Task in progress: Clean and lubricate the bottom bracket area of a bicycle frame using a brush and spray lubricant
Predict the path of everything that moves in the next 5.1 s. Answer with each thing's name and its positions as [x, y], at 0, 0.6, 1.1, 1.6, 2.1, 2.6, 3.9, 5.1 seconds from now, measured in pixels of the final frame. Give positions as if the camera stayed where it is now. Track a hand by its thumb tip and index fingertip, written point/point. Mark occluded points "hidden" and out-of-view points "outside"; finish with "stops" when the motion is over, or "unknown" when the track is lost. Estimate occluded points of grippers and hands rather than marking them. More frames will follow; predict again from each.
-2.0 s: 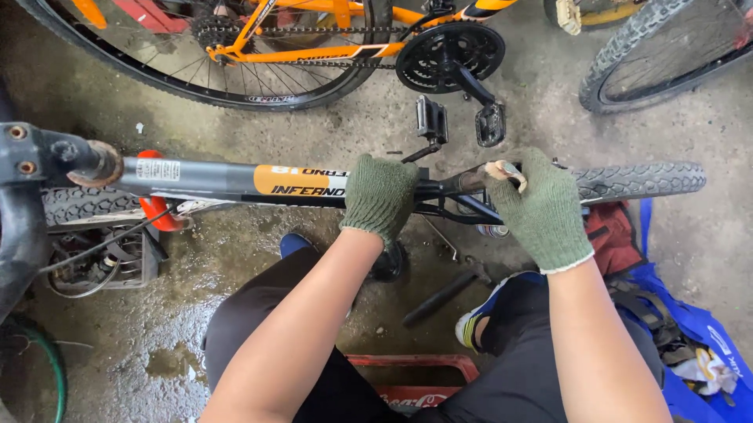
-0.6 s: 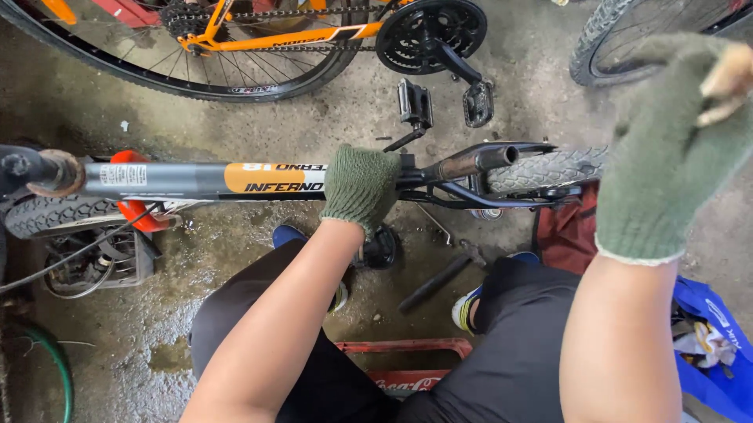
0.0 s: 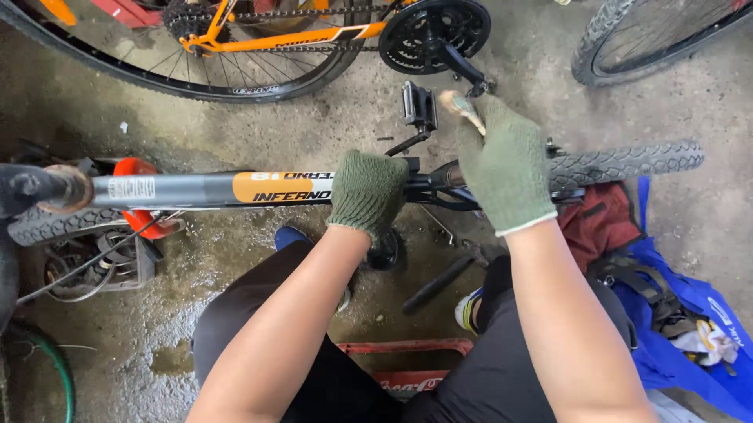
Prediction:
black and gray kids' bicycle: [327, 188] [328, 189] [331, 192] [333, 191] [332, 192] [333, 192] [330, 193] [362, 191]
rusty metal seat post: [453, 175] [455, 175] [466, 179] [474, 178] [474, 178] hidden hidden hidden
worn toothbrush: [468, 114] [474, 144] [504, 96] [557, 82] [533, 85] [463, 111] [615, 172] [690, 188]
left hand: [426, 207]/[430, 160] [425, 207]/[427, 162] [425, 214]/[427, 171] [425, 213]/[426, 173] [425, 214]/[425, 175] [426, 213]/[426, 176] [423, 216]/[420, 183] [511, 175]/[493, 191]
right hand: [468, 123]/[470, 121] [469, 152]/[485, 149] [487, 94]/[485, 72] [535, 51]/[511, 70] [511, 54]/[507, 78] [454, 108]/[450, 89] [600, 158]/[593, 152] [652, 173]/[667, 172]

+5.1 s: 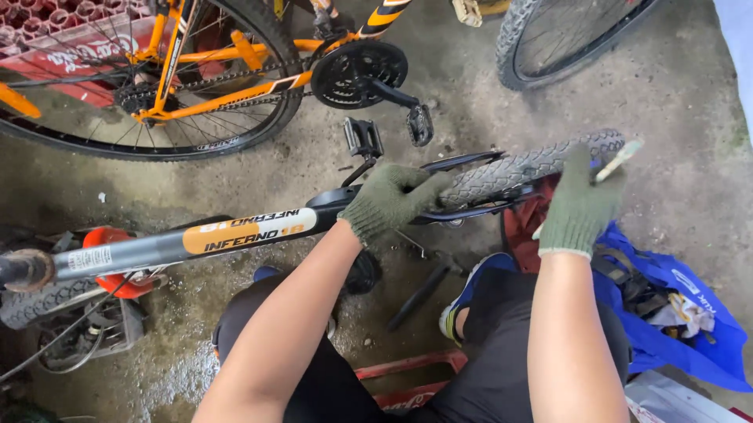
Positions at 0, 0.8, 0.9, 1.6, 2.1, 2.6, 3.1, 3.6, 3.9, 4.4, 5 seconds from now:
rusty metal seat post: hidden hidden [418, 181] hidden hidden hidden [422, 173] [402, 194] [402, 193] [397, 186] [411, 185]
worn toothbrush: [609, 168] [562, 172] [557, 174] [550, 177] [544, 177] [547, 173] [548, 177] [546, 178] [542, 177] stops
left hand: [442, 184]/[433, 200] [432, 158]/[426, 196] [421, 151]/[417, 192] [451, 181]/[433, 202] [443, 163]/[423, 196] [447, 157]/[430, 190] [445, 153]/[420, 187] [430, 188]/[418, 181] [431, 186]/[413, 203] [411, 163]/[407, 197] [442, 161]/[433, 188]
right hand: [575, 160]/[589, 157] [543, 145]/[542, 149] [531, 141]/[542, 148] [523, 138]/[535, 149] [524, 133]/[533, 142] [522, 142]/[534, 140] [523, 138]/[539, 143] [528, 139]/[534, 146] [527, 136]/[536, 144] [518, 141]/[533, 147] [523, 139]/[530, 143]

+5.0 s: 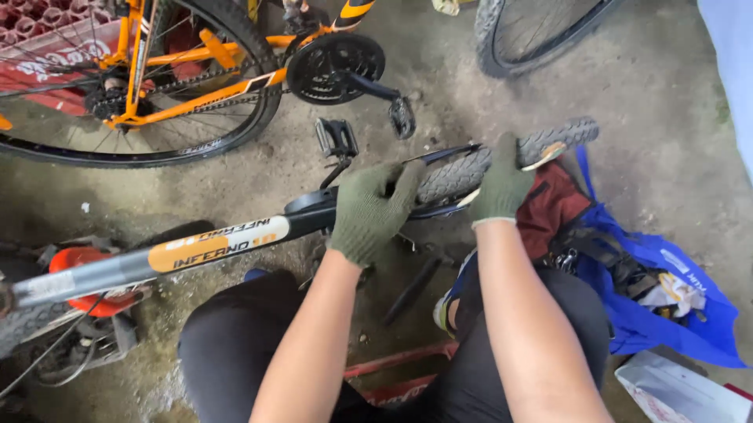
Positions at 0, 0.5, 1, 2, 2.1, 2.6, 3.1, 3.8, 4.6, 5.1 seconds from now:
black and gray kids' bicycle: [288, 227] [290, 223] [278, 215] [269, 209] [271, 203] [271, 206] [277, 207] [261, 204] [269, 200] [227, 201]
rusty metal seat post: [389, 186] [409, 176] [400, 159] [399, 123] [399, 115] [402, 118] [403, 122] [396, 112] [390, 108] [387, 90]
worn toothbrush: [527, 168] [531, 163] [523, 157] [520, 149] [524, 145] [520, 145] [522, 146] [524, 144] [515, 148] [522, 132]
left hand: [419, 159]/[413, 187] [447, 143]/[428, 171] [445, 169]/[422, 142] [431, 118]/[425, 112] [433, 118]/[425, 112] [433, 112]/[423, 106] [439, 120]/[428, 121] [422, 161]/[411, 145] [408, 127]/[395, 107] [398, 127]/[400, 126]
right hand: [510, 128]/[518, 131] [509, 122]/[521, 125] [511, 125]/[528, 121] [504, 114]/[523, 114] [505, 115]/[528, 113] [503, 113]/[527, 110] [497, 96]/[525, 111] [493, 105]/[511, 112] [498, 103]/[524, 113] [497, 82]/[510, 100]

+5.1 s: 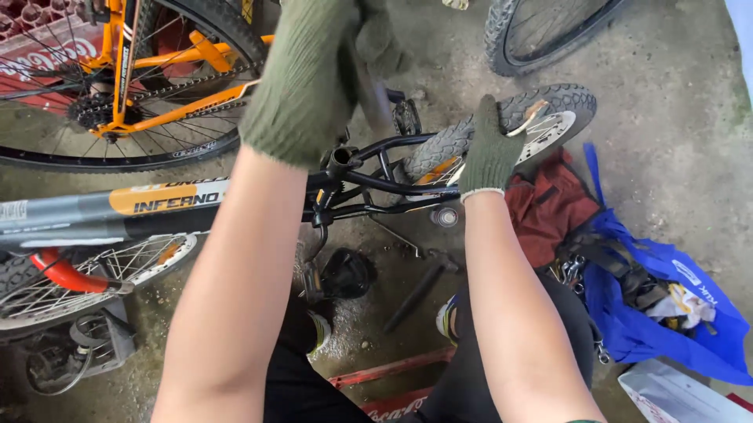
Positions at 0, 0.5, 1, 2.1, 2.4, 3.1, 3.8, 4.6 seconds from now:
black and gray kids' bicycle: [224, 202] [251, 160] [256, 155] [241, 158] stops
rusty metal seat post: [367, 82] [280, 156] [274, 178] [292, 277] [294, 283] [376, 290] [359, 249] [380, 274]
worn toothbrush: [514, 132] [504, 105] [505, 103] [433, 317] [442, 324] [501, 301] [504, 211] [467, 209]
left hand: [379, 118]/[382, 119] [277, 159]/[309, 138] [285, 183]/[299, 173] [303, 272]/[304, 244] [305, 278]/[306, 247] [363, 298]/[327, 249] [383, 270]/[371, 260] [391, 299]/[390, 285]
right hand: [486, 82]/[501, 102] [476, 79]/[488, 87] [475, 81]/[491, 81] [397, 334]/[395, 288] [395, 346]/[400, 305] [439, 310]/[442, 274] [484, 218]/[487, 218] [444, 210]/[462, 209]

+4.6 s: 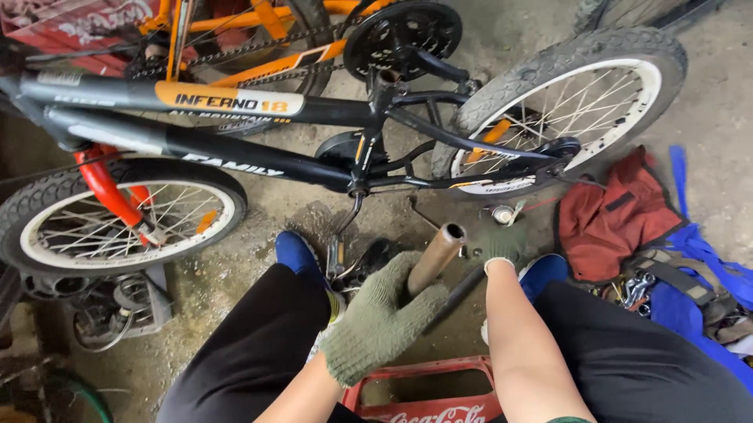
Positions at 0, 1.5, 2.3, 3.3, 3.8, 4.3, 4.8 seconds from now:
rusty metal seat post: [428, 268] [407, 298] [394, 263] [393, 261] [398, 257] stops
worn toothbrush: [514, 215] [536, 344] [523, 305] [501, 315] [502, 316] [502, 307] [504, 309]
spray lubricant can with red straw: [500, 215] outside outside outside outside outside outside
left hand: [439, 297]/[438, 281] [439, 310]/[429, 295] [403, 279]/[400, 261] [404, 279]/[402, 271] [407, 276]/[401, 254] stops
right hand: [489, 213]/[509, 215] [459, 342]/[525, 291] [460, 326]/[505, 254] [448, 336]/[476, 285] [448, 330]/[478, 286] [449, 324]/[484, 282] [450, 328]/[484, 283]

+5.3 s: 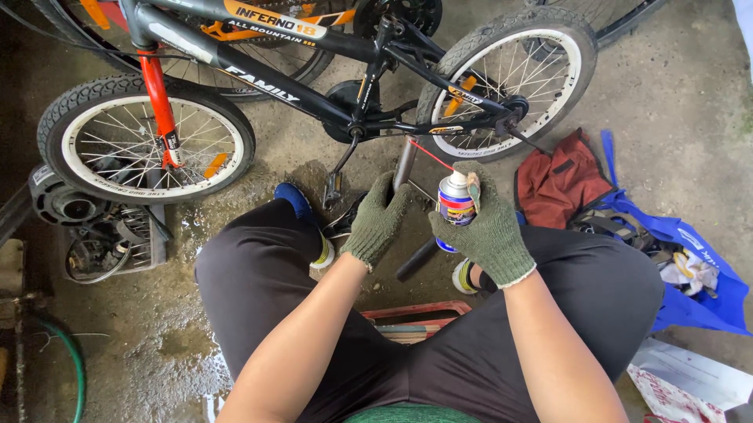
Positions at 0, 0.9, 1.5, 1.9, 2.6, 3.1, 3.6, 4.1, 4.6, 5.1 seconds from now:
rusty metal seat post: [400, 176] [400, 175] [388, 172] [380, 176] [383, 170] [392, 166] [400, 181] [406, 179] stops
worn toothbrush: [475, 195] [478, 192] [498, 171] [481, 195] [477, 198] [456, 178] [473, 185] [478, 163] [442, 157] [444, 154]
spray lubricant can with red straw: [454, 209] [458, 206] [484, 183] [469, 208] [470, 202] hidden hidden hidden hidden hidden
left hand: [408, 188]/[398, 177] [407, 185]/[399, 177] [405, 181]/[392, 176] [402, 181]/[389, 181] [400, 175]/[386, 173] [403, 178]/[393, 176] [405, 202]/[393, 177] [410, 196]/[399, 175] stops
right hand: [436, 219]/[460, 172] [441, 213]/[465, 170] [471, 190]/[498, 166] [457, 208]/[483, 193] [464, 205]/[495, 192] [448, 187]/[457, 192] [479, 184]/[473, 181] [478, 175]/[470, 150] [441, 182]/[438, 152] [449, 178]/[440, 153]

